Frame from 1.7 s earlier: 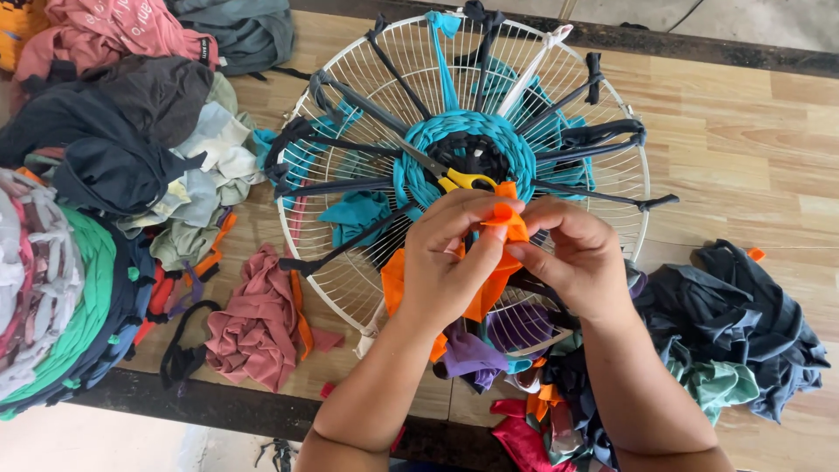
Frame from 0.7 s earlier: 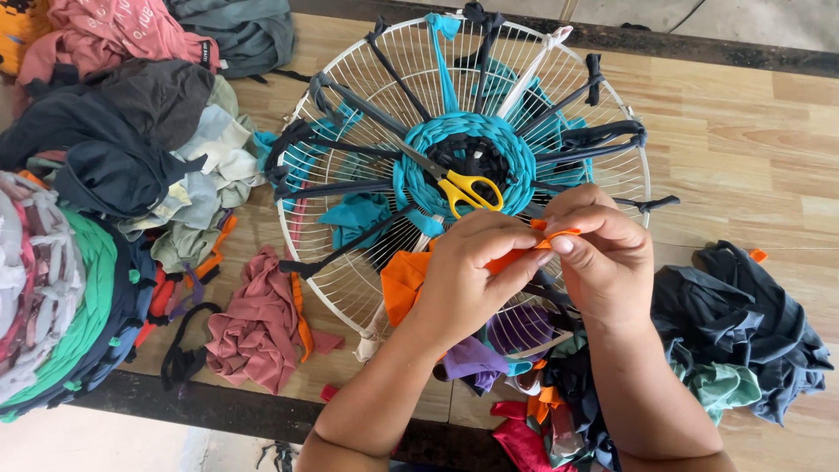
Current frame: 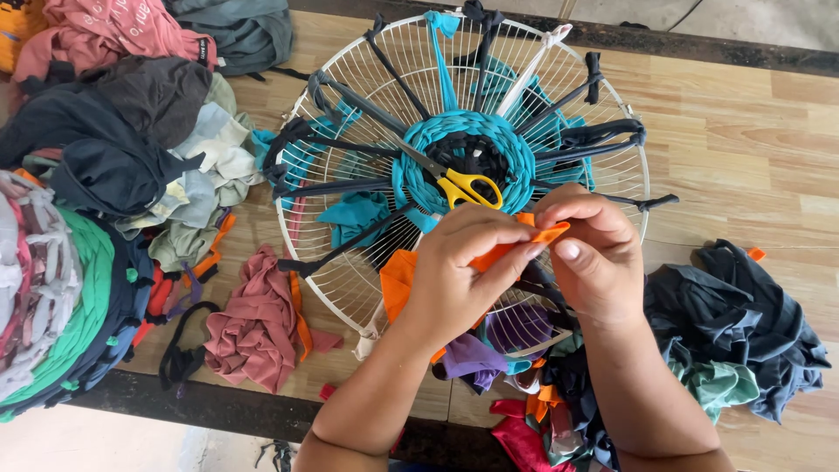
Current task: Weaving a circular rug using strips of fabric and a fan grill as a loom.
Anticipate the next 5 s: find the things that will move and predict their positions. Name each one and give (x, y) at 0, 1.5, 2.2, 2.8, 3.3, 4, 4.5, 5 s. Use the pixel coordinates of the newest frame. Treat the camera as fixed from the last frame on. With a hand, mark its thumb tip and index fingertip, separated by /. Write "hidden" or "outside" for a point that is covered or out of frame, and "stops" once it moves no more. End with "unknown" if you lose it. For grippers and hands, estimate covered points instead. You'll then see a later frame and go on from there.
yellow-handled scissors: (448, 177) (448, 177) (448, 177) (445, 179) (495, 186) (592, 180) (599, 186) (558, 213)
orange fabric strip: (501, 252) (504, 263) (490, 261) (476, 269) (479, 269) (488, 256) (483, 265) (474, 266)
left hand: (538, 251)/(530, 236) (518, 239)/(519, 221) (504, 234)/(499, 224) (479, 226)/(475, 215) (498, 224)/(489, 214) (522, 253)/(509, 225) (521, 245)/(510, 232) (487, 219)/(481, 212)
right hand: (562, 246)/(555, 222) (545, 246)/(541, 232) (530, 255)/(518, 239) (484, 223)/(476, 189) (495, 226)/(497, 187) (528, 227)/(557, 180) (536, 233)/(568, 179) (542, 257)/(549, 181)

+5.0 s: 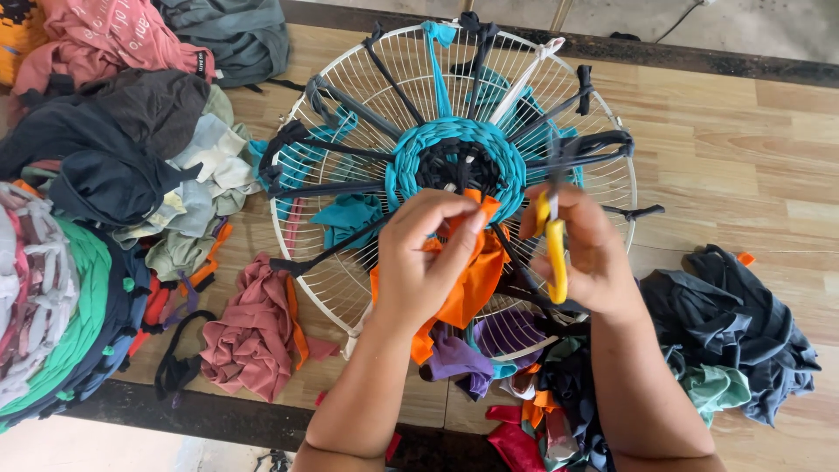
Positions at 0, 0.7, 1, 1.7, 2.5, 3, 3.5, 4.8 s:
yellow-handled scissors: (553, 216) (484, 226) (480, 227) (484, 229) (499, 176) stops
orange fabric strip: (472, 269) (461, 275) (460, 276) (458, 277) (472, 269) (531, 249) (487, 261) (498, 267)
left hand: (485, 222)/(479, 216) (454, 209)/(448, 205) (453, 208)/(444, 205) (455, 212)/(446, 208) (489, 234)/(481, 224) (533, 273)/(530, 261) (462, 381)/(454, 371) (526, 294)/(528, 276)
right hand: (538, 260)/(545, 186) (496, 277)/(496, 213) (496, 275)/(497, 216) (497, 265)/(501, 223) (517, 222)/(532, 170) (554, 254)/(545, 215) (583, 188)/(583, 188) (546, 257)/(539, 251)

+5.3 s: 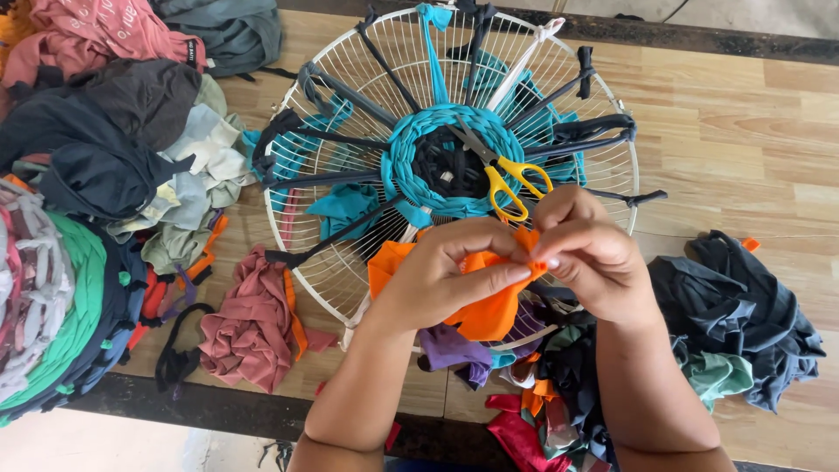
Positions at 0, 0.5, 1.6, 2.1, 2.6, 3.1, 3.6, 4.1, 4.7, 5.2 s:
orange fabric strip: (492, 286) (480, 270) (513, 283) (510, 251) (431, 260) (517, 244) (566, 268) (564, 263) (537, 275) (562, 250)
left hand: (521, 276)/(522, 268) (451, 219)/(453, 206) (523, 289)/(545, 280) (521, 241)/(541, 213) (236, 155)/(236, 140) (542, 238)/(540, 210) (554, 272)/(554, 254) (560, 283)/(563, 264) (541, 277)/(545, 262) (544, 266)/(543, 246)
right hand: (541, 273)/(533, 265) (584, 219)/(589, 221) (538, 233)/(530, 235) (529, 240)/(518, 224) (787, 158)/(750, 171) (573, 226)/(553, 226) (589, 236)/(567, 225) (565, 239)/(574, 225) (598, 246)/(589, 240) (586, 237)/(583, 225)

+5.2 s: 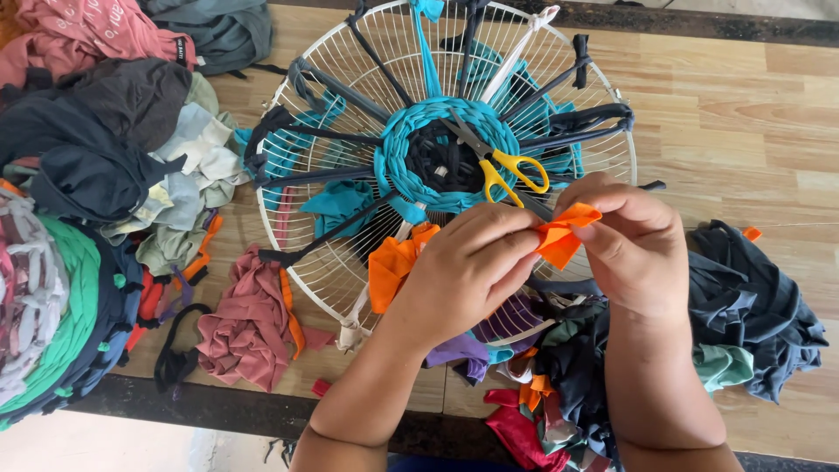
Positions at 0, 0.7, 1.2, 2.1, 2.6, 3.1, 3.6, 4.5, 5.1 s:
orange fabric strip: (557, 243) (515, 249) (504, 266) (446, 279) (492, 281) (510, 268) (507, 273) (513, 271) (537, 264)
left hand: (538, 259)/(537, 239) (515, 232)/(514, 218) (520, 228)/(522, 211) (427, 342)/(432, 314) (501, 254)/(510, 223) (533, 235)/(522, 222) (539, 247)/(528, 233) (526, 239)/(531, 228) (544, 265)/(541, 251)
right hand: (582, 230)/(578, 216) (591, 211)/(579, 208) (548, 243)/(548, 231) (504, 295)/(496, 280) (510, 296)/(504, 278) (538, 281)/(537, 260) (548, 276)/(543, 256) (561, 265)/(558, 249) (576, 231)/(569, 230)

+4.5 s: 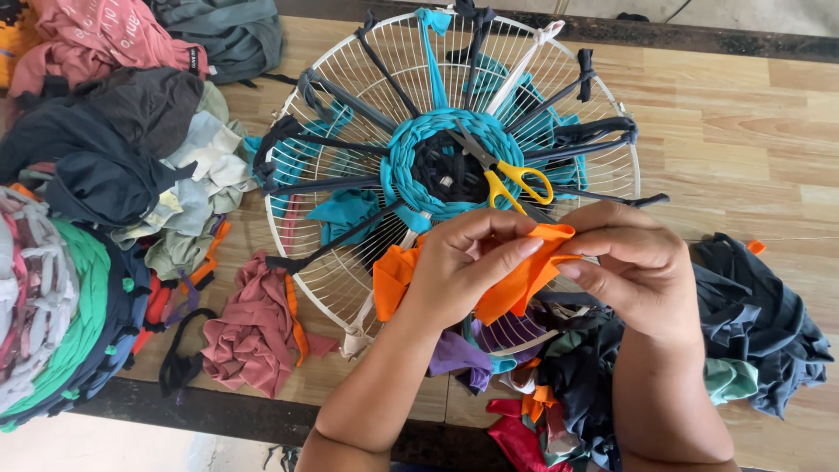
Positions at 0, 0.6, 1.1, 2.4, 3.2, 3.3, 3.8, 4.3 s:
orange fabric strip: (518, 275) (541, 269) (554, 240) (533, 237) (515, 259) (511, 262) (505, 274) (519, 267)
left hand: (531, 243)/(536, 233) (548, 269)/(546, 255) (538, 246)/(539, 229) (539, 248)/(534, 233) (523, 250)/(511, 244) (522, 246)/(515, 238) (521, 265)/(520, 254) (536, 269)/(531, 240)
right hand: (566, 270)/(562, 254) (581, 237)/(573, 236) (600, 227)/(580, 225) (553, 236)/(546, 224) (536, 258)/(542, 249) (533, 263)/(541, 254) (546, 253)/(543, 243) (580, 236)/(572, 233)

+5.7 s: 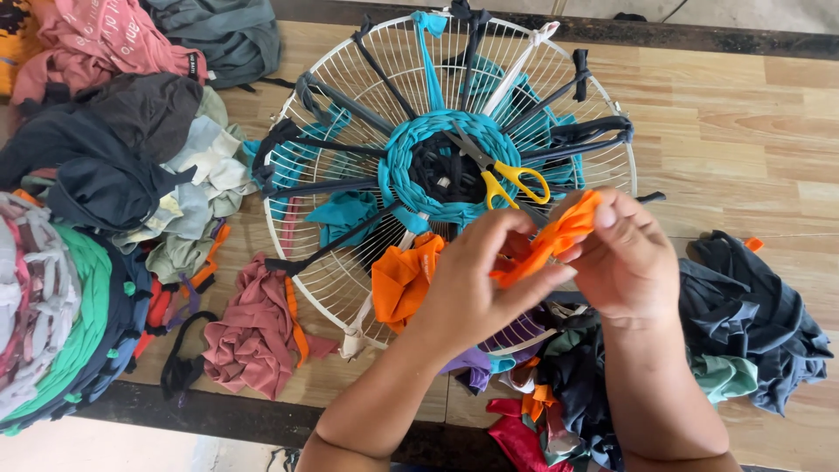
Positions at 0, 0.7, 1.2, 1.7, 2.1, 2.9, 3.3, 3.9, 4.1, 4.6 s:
orange fabric strip: (537, 252) (500, 230) (523, 234) (538, 228) (504, 284) (495, 271) (496, 275) (486, 292) (482, 292) (462, 239)
left hand: (552, 256)/(531, 226) (456, 245)/(456, 209) (493, 283)/(492, 262) (475, 273)/(470, 262) (522, 229)/(538, 219) (496, 258)/(514, 223) (494, 239)/(506, 207) (464, 258)/(483, 204) (500, 238)/(515, 185) (290, 185)/(295, 179)
right hand: (605, 214)/(580, 223) (635, 197)/(609, 202) (689, 155)/(664, 155) (723, 155)/(689, 145) (561, 271)/(552, 264) (512, 287)/(507, 267) (511, 288)/(500, 272) (524, 313)/(517, 304) (512, 309)/(505, 302) (721, 168)/(709, 167)

